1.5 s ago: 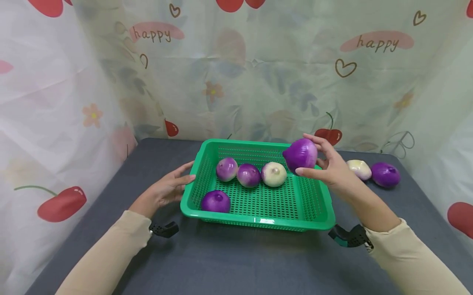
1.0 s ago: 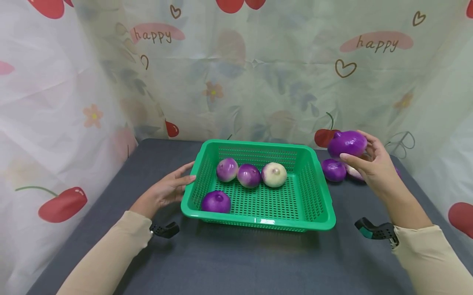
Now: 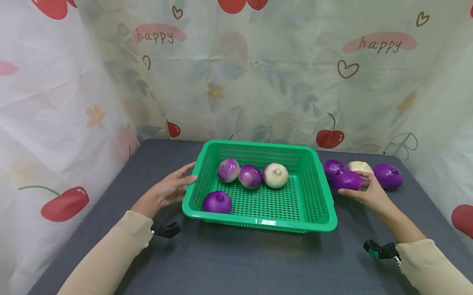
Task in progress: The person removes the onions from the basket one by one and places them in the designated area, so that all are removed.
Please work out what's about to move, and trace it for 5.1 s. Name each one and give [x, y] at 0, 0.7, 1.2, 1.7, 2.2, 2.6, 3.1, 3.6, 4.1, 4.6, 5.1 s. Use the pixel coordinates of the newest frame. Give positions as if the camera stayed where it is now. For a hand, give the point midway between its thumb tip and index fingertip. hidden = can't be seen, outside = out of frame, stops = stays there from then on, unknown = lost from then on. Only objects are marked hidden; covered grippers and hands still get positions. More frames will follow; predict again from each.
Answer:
dark purple onion: [346, 182] [342, 190] stops
right hand: [344, 179] [341, 187] [340, 187] [341, 187] [340, 187] [342, 185] [339, 152] [291, 132] [254, 147] [248, 157] [247, 166]

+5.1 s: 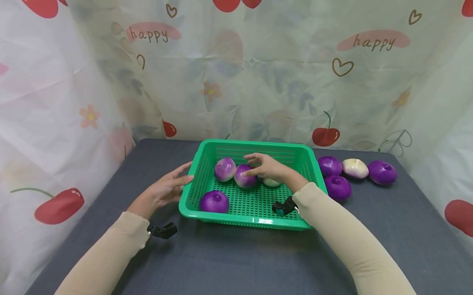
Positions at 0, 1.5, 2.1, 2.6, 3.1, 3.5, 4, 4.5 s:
white and purple onion: [246, 176] [237, 179] [268, 157] [308, 151] [341, 155] [360, 167] [372, 177] [368, 185]
right hand: [244, 165] [236, 177] [267, 155] [308, 146] [342, 150] [359, 163] [373, 175] [365, 184]

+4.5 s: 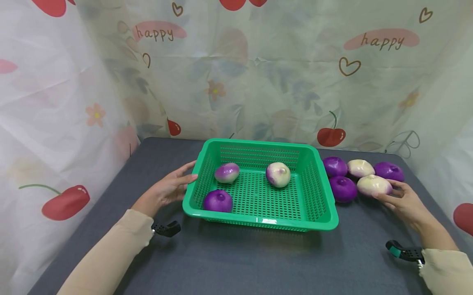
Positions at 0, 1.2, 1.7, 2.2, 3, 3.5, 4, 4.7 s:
right hand: [371, 186] [370, 191] [370, 191] [369, 191] [371, 189] [371, 164] [328, 128] [267, 144]

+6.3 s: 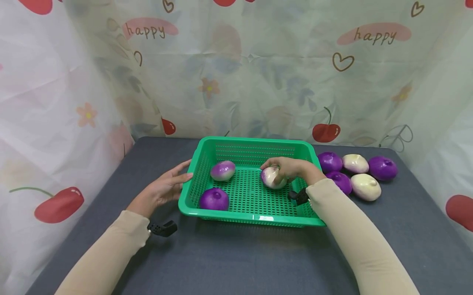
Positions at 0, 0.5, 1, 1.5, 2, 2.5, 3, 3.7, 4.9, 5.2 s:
white and purple onion: [273, 176] [266, 163] [283, 137] [338, 132] [378, 150] [398, 171] [402, 186] hidden [396, 191] [396, 191]
right hand: [267, 175] [262, 161] [279, 136] [331, 130] [373, 147] [393, 165] [400, 180] unknown

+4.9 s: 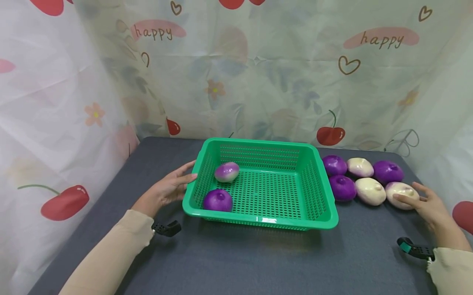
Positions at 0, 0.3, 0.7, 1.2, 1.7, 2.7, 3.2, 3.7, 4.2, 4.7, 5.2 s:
white and purple onion: [227, 172] [227, 172] [227, 172] [227, 172] [227, 172] [224, 177] [225, 180] [225, 180] [226, 171] [241, 146] [297, 143]
right hand: [402, 186] [401, 168] [355, 132] [274, 129] [232, 151] [227, 169] [228, 176] [227, 176] [228, 168] [244, 146] [298, 144]

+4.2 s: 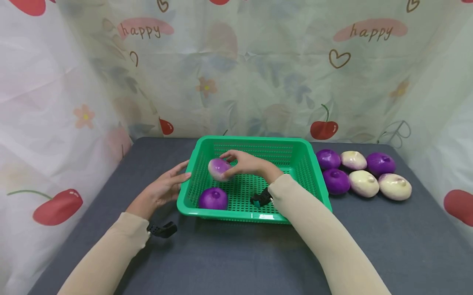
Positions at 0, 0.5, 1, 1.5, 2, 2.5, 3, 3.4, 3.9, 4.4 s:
white and purple onion: [220, 170] [233, 143] [289, 139] [336, 150] [360, 173] [347, 200] [344, 205] stops
right hand: [222, 167] [237, 144] [290, 139] [337, 147] [360, 171] [346, 195] [342, 200] [348, 204] stops

